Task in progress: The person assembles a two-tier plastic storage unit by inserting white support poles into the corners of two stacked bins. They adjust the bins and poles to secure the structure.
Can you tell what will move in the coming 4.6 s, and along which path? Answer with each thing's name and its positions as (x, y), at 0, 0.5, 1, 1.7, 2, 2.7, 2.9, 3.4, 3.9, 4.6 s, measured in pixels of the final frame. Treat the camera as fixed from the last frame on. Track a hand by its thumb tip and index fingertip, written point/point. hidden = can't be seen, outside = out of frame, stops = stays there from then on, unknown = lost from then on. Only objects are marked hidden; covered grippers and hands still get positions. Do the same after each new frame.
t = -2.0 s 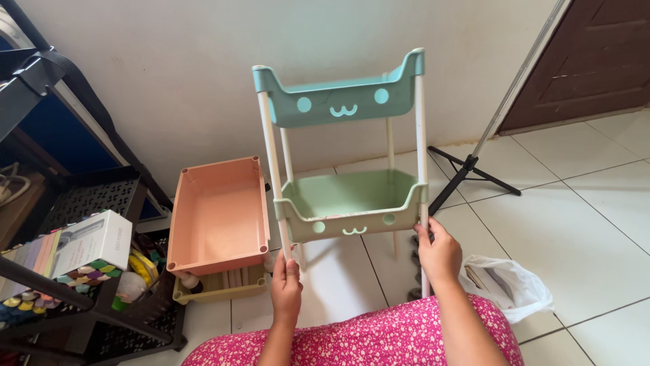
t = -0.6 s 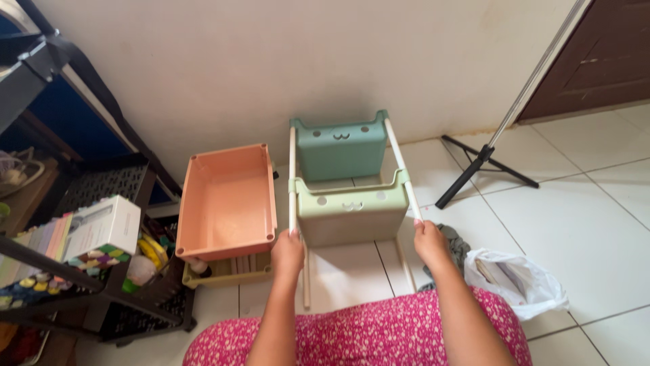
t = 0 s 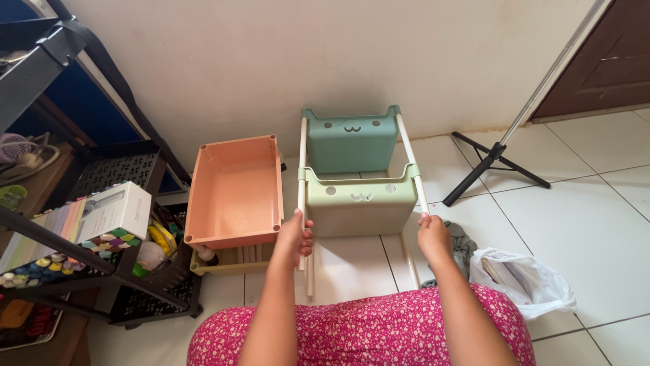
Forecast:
white support pole: (302, 222) (300, 214) (299, 218) (302, 220) (300, 227) (301, 224) (300, 224) (301, 222) (300, 222) (258, 208)
white support pole: (425, 209) (422, 208) (421, 210) (428, 222) stops
left hand: (299, 209)/(309, 224) (305, 220)/(298, 222) (301, 220)/(289, 218) (307, 217)/(298, 222) (301, 218)/(307, 225) (304, 234)/(299, 234) (300, 232)/(303, 233) (304, 236)/(297, 231) (298, 233)/(302, 232) (264, 227)/(252, 213)
right hand: (425, 214)/(422, 225) (423, 214)/(421, 223) (413, 216)/(434, 198) (340, 218)/(342, 186) stops

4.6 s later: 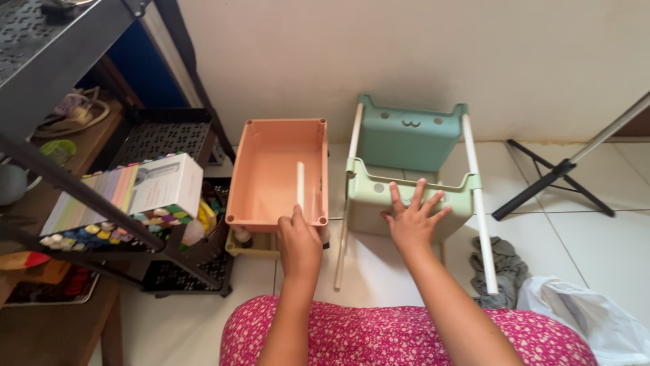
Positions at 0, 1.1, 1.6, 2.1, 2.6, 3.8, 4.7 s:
green two-tier plastic storage unit: (409, 173) (412, 175) (418, 171) (420, 162) (425, 158) (428, 161) (428, 163)
white support pole: (341, 256) (347, 238) (348, 233) (350, 227) (351, 220) (351, 226) (351, 228)
white support pole: (485, 241) (489, 239) (499, 236) (509, 239) (512, 234) (515, 246) (517, 249)
left hand: (308, 221)/(297, 204) (348, 265)/(345, 261) (351, 259)/(342, 253) (350, 241)/(353, 253) (356, 240)/(347, 245) (350, 241)/(350, 244) (351, 248)/(346, 252)
right hand: (385, 217)/(394, 182) (387, 218)/(397, 183) (391, 216)/(403, 177) (405, 211)/(422, 174) (411, 209)/(435, 166) (413, 213)/(443, 172) (413, 214)/(445, 173)

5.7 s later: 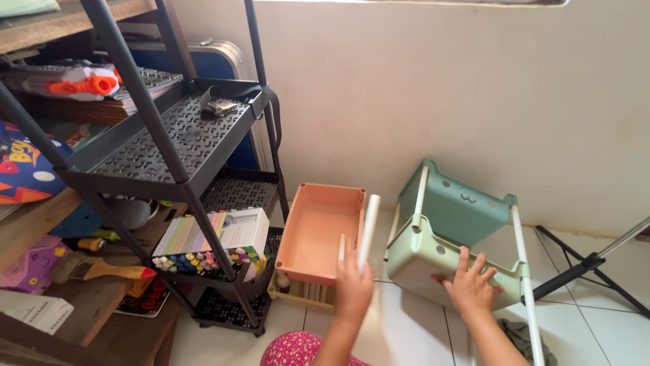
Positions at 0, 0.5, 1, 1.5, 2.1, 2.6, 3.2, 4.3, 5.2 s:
green two-tier plastic storage unit: (457, 236) (447, 238) (431, 240) (436, 241) (427, 244) (425, 235) (418, 227) stops
white support pole: (368, 234) (337, 226) (339, 240) stops
white support pole: (532, 320) (524, 306) (504, 291) (508, 313) (492, 306) (487, 290) (487, 283) stops
left hand: (365, 263)/(357, 251) (341, 247)/(338, 238) (340, 254)/(338, 243) (346, 238)/(341, 227) (420, 266)/(425, 248) (418, 256)/(412, 235) (424, 252)/(423, 227) (449, 263)/(451, 234) (448, 263)/(450, 233)
right hand: (439, 282)/(466, 248) (436, 285)/(454, 248) (417, 286)/(432, 248) (421, 289)/(432, 245) (477, 298)/(501, 279) (488, 292)/(486, 296) (487, 277)/(480, 280) (484, 283)/(489, 287) (490, 285)/(477, 289)

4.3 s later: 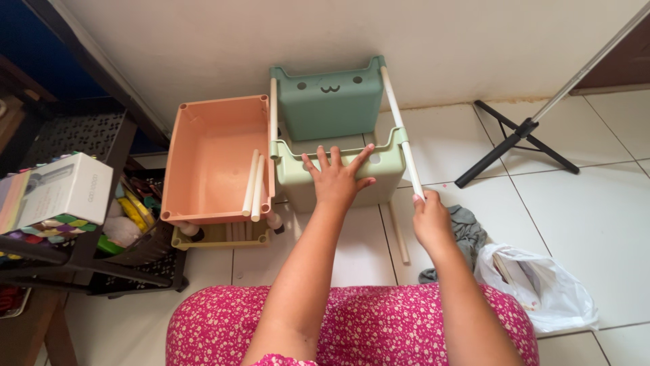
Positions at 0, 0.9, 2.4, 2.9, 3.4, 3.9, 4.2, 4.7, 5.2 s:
white support pole: (417, 188) (417, 191) (414, 192) (415, 191) (416, 188) (418, 190) (411, 180) (349, 148) (229, 186)
left hand: (373, 180)/(371, 145) (372, 180)/(370, 144) (371, 180)/(368, 143) (371, 179)/(368, 143) (371, 180)/(368, 144) (371, 178)/(367, 143) (371, 179)/(366, 144) (348, 206)/(336, 181) (231, 205)/(226, 199)
right hand: (414, 193)/(420, 196) (421, 194)/(409, 201) (415, 196)/(409, 199) (411, 189)/(410, 198) (413, 194)/(417, 199) (417, 197)/(412, 198) (409, 193)/(410, 186) (390, 191)/(385, 186) (402, 247)/(409, 236)

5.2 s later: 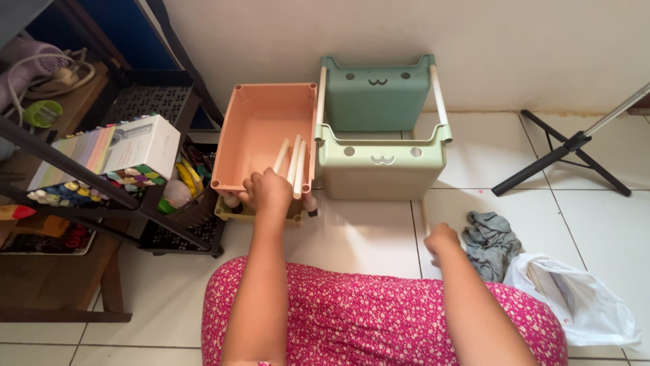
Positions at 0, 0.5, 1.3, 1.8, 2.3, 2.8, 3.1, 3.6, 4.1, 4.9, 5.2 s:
green two-tier plastic storage unit: (379, 134) (377, 131) (386, 125) (414, 122) (368, 118) (365, 114) stops
left hand: (279, 180)/(274, 175) (282, 175)/(278, 174) (376, 151)/(359, 112) (374, 179)/(360, 155) (363, 152)/(362, 122) (383, 121)/(375, 96) stops
right hand: (431, 246)/(439, 237) (430, 239)/(434, 240) (458, 214)/(453, 225) (472, 198)/(467, 210) (434, 179)/(420, 182) (437, 166)/(424, 176) (420, 173)/(418, 189) (429, 168)/(408, 166) (429, 172)/(416, 173) (424, 162)/(418, 176) (422, 168)/(411, 178)

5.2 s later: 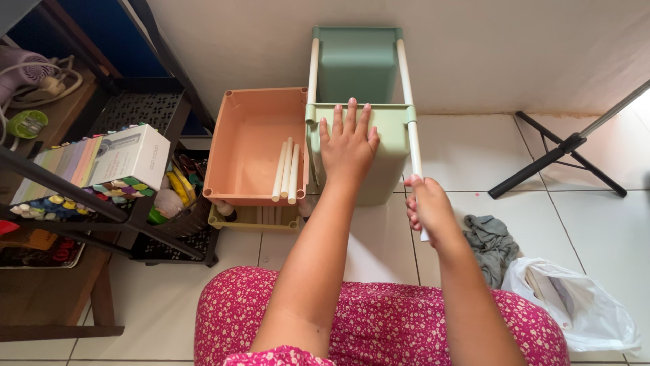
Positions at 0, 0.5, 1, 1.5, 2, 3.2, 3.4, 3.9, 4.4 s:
white plastic bag: (570, 304) (570, 304) (570, 304) (570, 304) (570, 304) (563, 300) (565, 276) (557, 279) (557, 279)
left hand: (373, 129)/(366, 105) (371, 128)/(365, 105) (370, 128)/(365, 104) (369, 128)/(365, 104) (379, 195)/(380, 197) (470, 202)/(472, 200) (482, 203)/(483, 200) (540, 226)/(552, 221) (493, 209)/(502, 202)
right hand: (416, 175)/(405, 186) (429, 173)/(408, 176) (426, 175)/(406, 176) (448, 165)/(437, 164) (512, 181)/(519, 180) (584, 292)/(567, 264) (582, 276)/(570, 246) (586, 258)/(577, 235) (580, 136)/(590, 115)

